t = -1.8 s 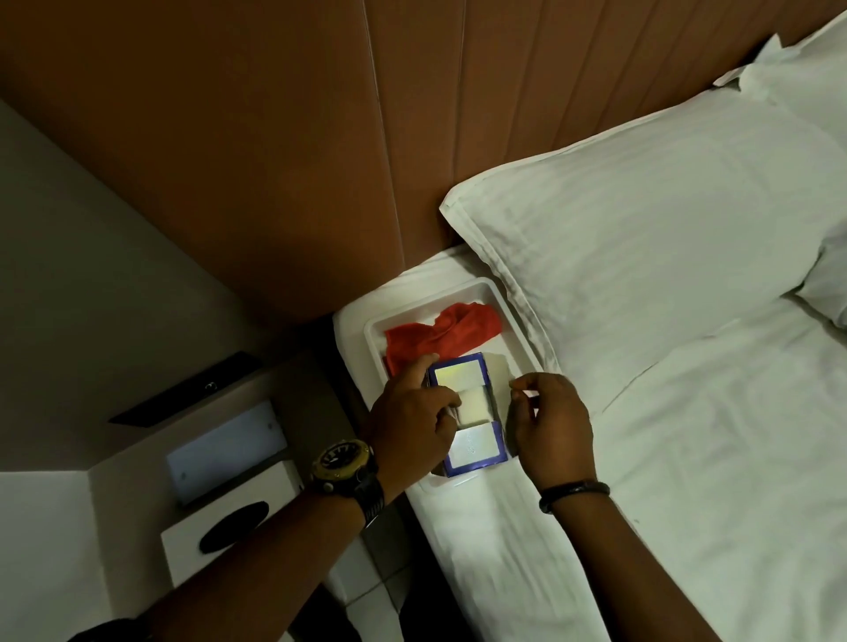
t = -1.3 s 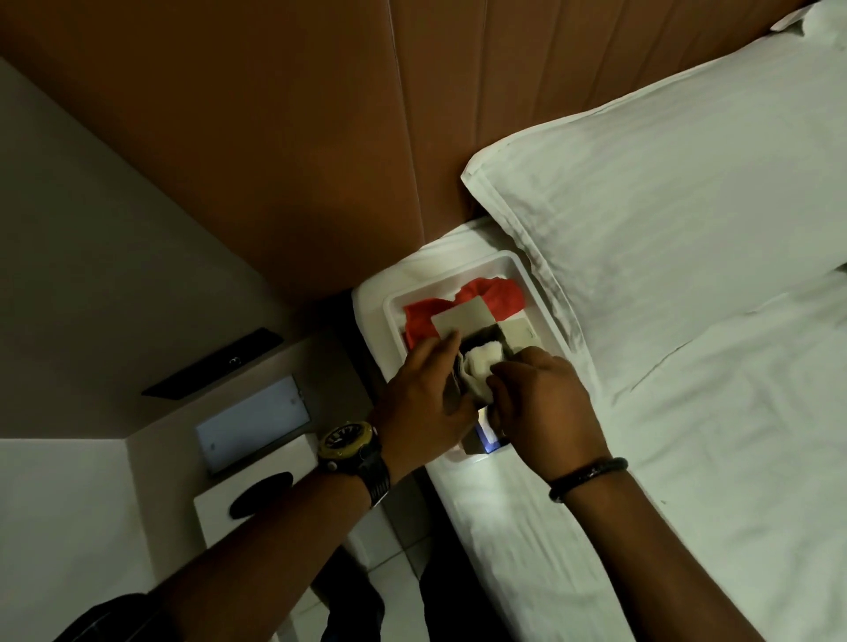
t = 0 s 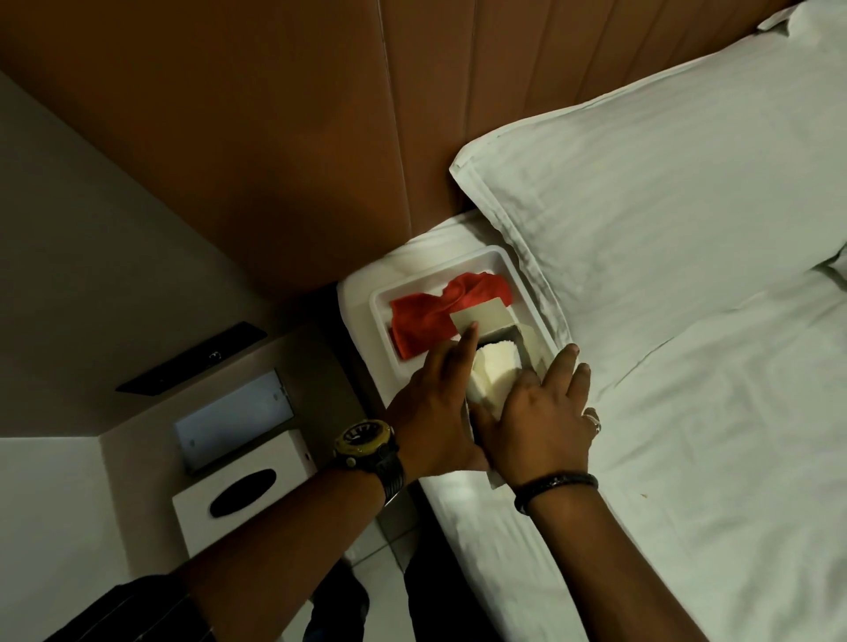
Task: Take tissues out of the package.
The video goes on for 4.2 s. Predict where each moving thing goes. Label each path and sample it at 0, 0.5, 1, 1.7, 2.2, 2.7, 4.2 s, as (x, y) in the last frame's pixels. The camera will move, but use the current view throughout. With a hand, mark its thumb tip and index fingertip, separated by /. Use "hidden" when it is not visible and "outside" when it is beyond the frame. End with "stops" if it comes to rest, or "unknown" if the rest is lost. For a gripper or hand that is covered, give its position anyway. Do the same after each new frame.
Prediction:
blue and red cardboard tissue package: (495, 394) (495, 392) (504, 413) (514, 383) (489, 367) (475, 359) (464, 387)
stack of white tissues: (496, 375) (497, 369) (563, 362) (807, 309) (593, 387) (575, 386) (532, 331)
left hand: (490, 438)/(473, 321) (501, 450)/(472, 319) (522, 469)/(482, 320) (522, 439)/(490, 342) (506, 430)/(467, 327) (527, 411)/(423, 309) (443, 366)/(434, 320)
right hand: (468, 405)/(516, 388) (481, 385)/(512, 374) (599, 346)/(617, 346) outside (603, 394)/(627, 398) (579, 384)/(600, 385) (562, 365)/(585, 380)

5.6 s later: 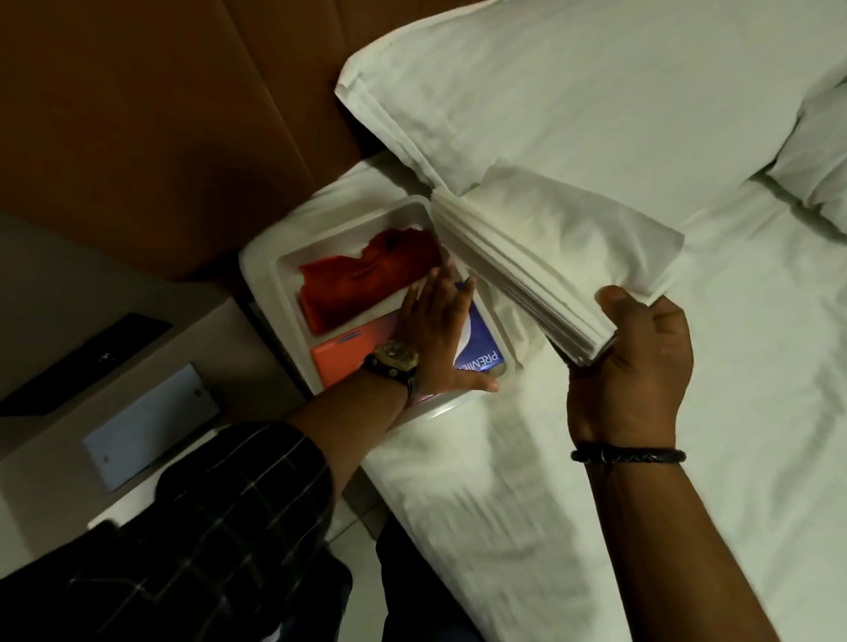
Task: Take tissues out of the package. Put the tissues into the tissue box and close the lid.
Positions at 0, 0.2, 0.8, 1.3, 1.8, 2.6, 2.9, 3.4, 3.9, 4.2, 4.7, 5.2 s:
stack of white tissues: (556, 258) (446, 276) (83, 425) (97, 438) (112, 430) (106, 437) (113, 436) (89, 438) stops
white tissue box lid with oval slot: (139, 500) (139, 500) (139, 500) (139, 500) (139, 500) (139, 500) (139, 500) (139, 500) (172, 501) (153, 503) (110, 418) (114, 420)
left hand: (493, 383)/(466, 279) (362, 295)/(353, 287) (72, 428)/(84, 413) (72, 454)/(86, 446) (96, 444)/(94, 434) (155, 452)/(111, 410) (152, 452)/(106, 411) (126, 450)/(61, 421) (122, 534)/(130, 532) (103, 541)/(109, 539) (54, 443)/(61, 450) (55, 448)/(58, 455)
right hand: (597, 294)/(616, 297) (524, 305)/(536, 296) (201, 386)/(207, 363) (167, 401)/(176, 386) (169, 404)/(176, 367) (126, 426)/(136, 385) (156, 431)/(155, 383) (152, 412)/(172, 367) (220, 467)/(243, 468) (210, 463)/(229, 460) (157, 392)/(173, 381) (171, 389)/(191, 384)

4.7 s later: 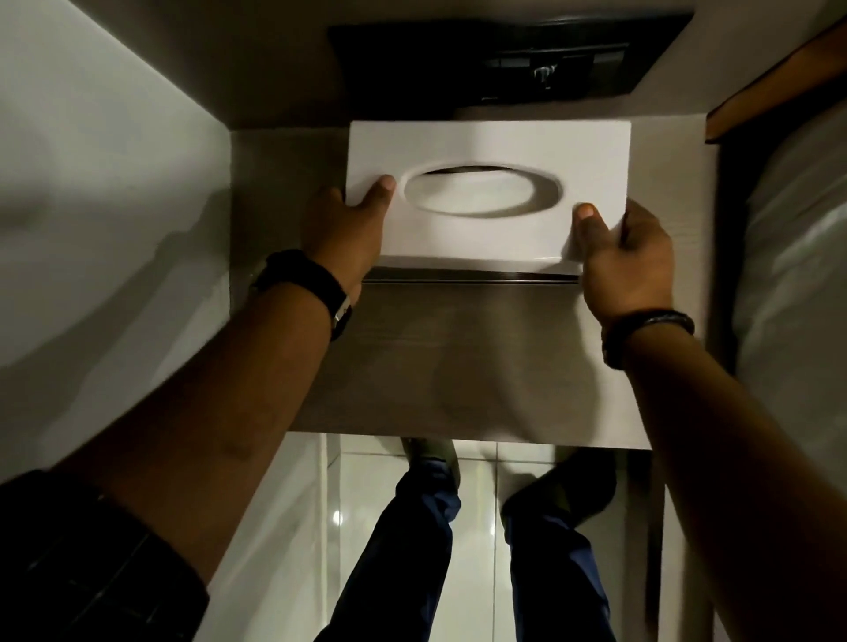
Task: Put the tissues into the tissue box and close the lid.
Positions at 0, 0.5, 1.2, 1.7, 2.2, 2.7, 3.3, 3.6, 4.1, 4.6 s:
white tissue box lid with oval slot: (484, 192) (476, 198) (465, 197) (475, 193) (477, 194) (478, 210) (479, 212) (479, 217) stops
left hand: (386, 169)/(369, 184) (377, 176)/(368, 189) (365, 190)/(357, 202) (369, 185)/(362, 199) (378, 185)/(364, 208) (380, 199)/(359, 216) (380, 202)/(370, 204) (381, 207)/(362, 218) (419, 229)/(359, 153) (460, 281)/(393, 161)
right hand: (585, 203)/(588, 199) (576, 208)/(581, 218) (567, 196)/(585, 198) (581, 198)/(594, 193) (590, 205)/(581, 219) (590, 224)/(596, 233) (596, 224)/(604, 238) (593, 232)/(602, 237) (580, 232)/(616, 199) (572, 239)/(613, 189)

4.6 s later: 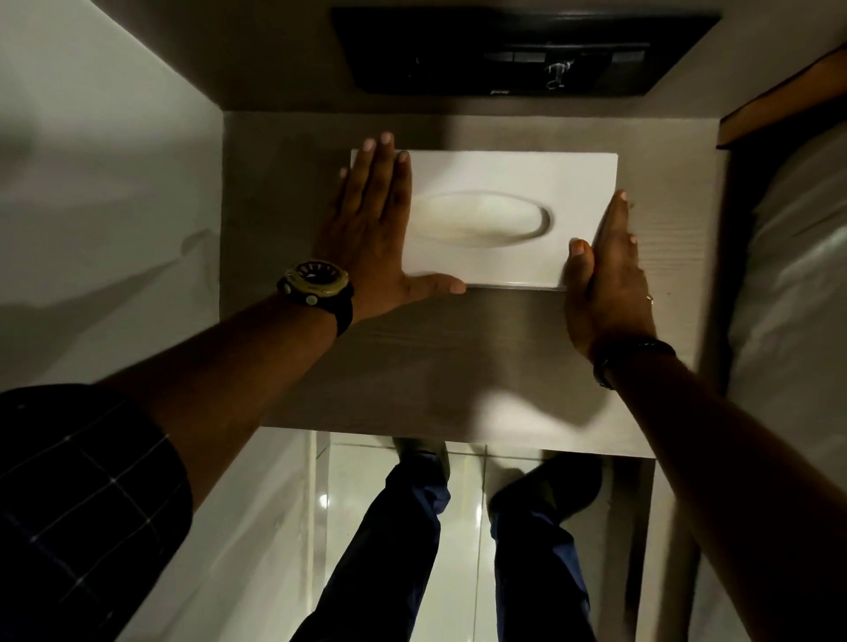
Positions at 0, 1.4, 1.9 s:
right hand: (578, 244)/(623, 194) (457, 213)/(476, 161) (503, 208)/(505, 180)

